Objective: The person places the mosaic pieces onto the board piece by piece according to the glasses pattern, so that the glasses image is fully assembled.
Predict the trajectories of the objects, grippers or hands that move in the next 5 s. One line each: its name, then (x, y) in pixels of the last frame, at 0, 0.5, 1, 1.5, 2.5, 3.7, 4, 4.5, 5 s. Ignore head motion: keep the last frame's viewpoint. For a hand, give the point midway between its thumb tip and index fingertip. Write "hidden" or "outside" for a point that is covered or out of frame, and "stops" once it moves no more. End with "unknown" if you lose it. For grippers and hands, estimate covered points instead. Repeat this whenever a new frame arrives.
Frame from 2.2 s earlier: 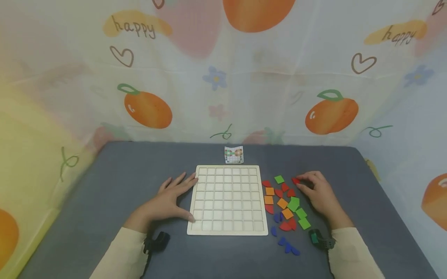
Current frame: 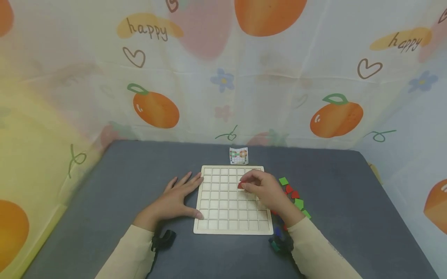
red quarter-circle piece: (241, 186) (217, 182) (207, 179) stops
right hand: (237, 184) (214, 178) (204, 175) (202, 175) (204, 168) (267, 158) (285, 160) (286, 168) (280, 179)

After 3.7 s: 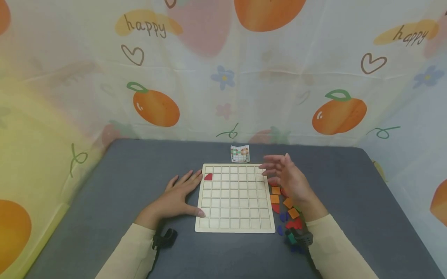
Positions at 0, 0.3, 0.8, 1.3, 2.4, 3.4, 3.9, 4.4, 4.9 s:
green square piece: (285, 179) (285, 179) (285, 179) (285, 179) (288, 176) (279, 173) (255, 180) (233, 179) (221, 179)
right hand: (269, 157) (287, 158) (287, 166) (281, 177) (281, 177) (274, 172) (252, 178) (229, 177) (218, 177)

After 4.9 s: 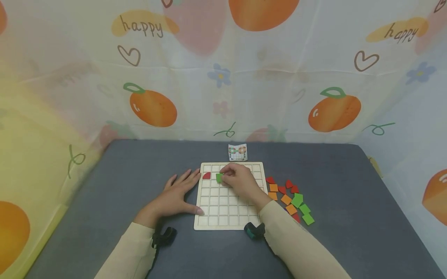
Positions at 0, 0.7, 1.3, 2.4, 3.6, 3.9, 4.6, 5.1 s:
right hand: (216, 176) (212, 171) (212, 172) (224, 163) (285, 162) (295, 163) (287, 171) (282, 180)

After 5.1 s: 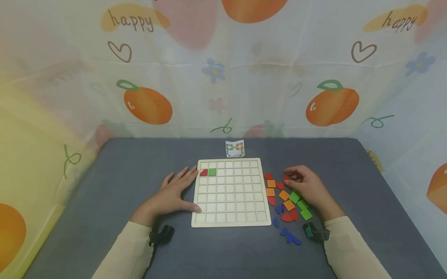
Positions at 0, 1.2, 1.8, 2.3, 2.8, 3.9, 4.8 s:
red quarter-circle piece: (287, 177) (290, 172) (273, 173) (248, 177) (230, 172) (220, 172) (220, 173)
right hand: (279, 176) (281, 171) (266, 174) (241, 177) (226, 172) (217, 165) (220, 162)

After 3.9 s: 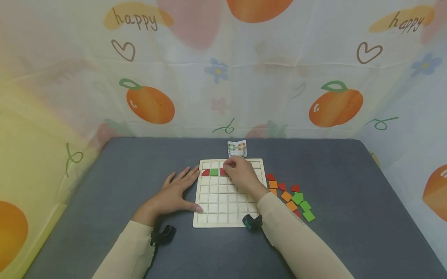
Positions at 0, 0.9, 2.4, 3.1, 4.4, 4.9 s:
right hand: (219, 166) (222, 162) (291, 172) (270, 185) (272, 184) (263, 183)

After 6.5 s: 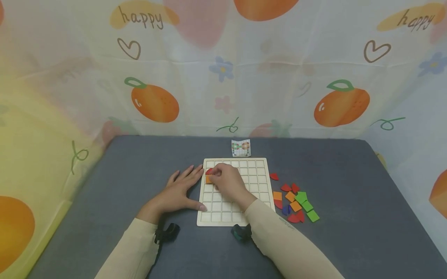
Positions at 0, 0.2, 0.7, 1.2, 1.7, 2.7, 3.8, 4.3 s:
right hand: (206, 176) (206, 176) (206, 174) (206, 171) (214, 169) (275, 175) (268, 195) (268, 190)

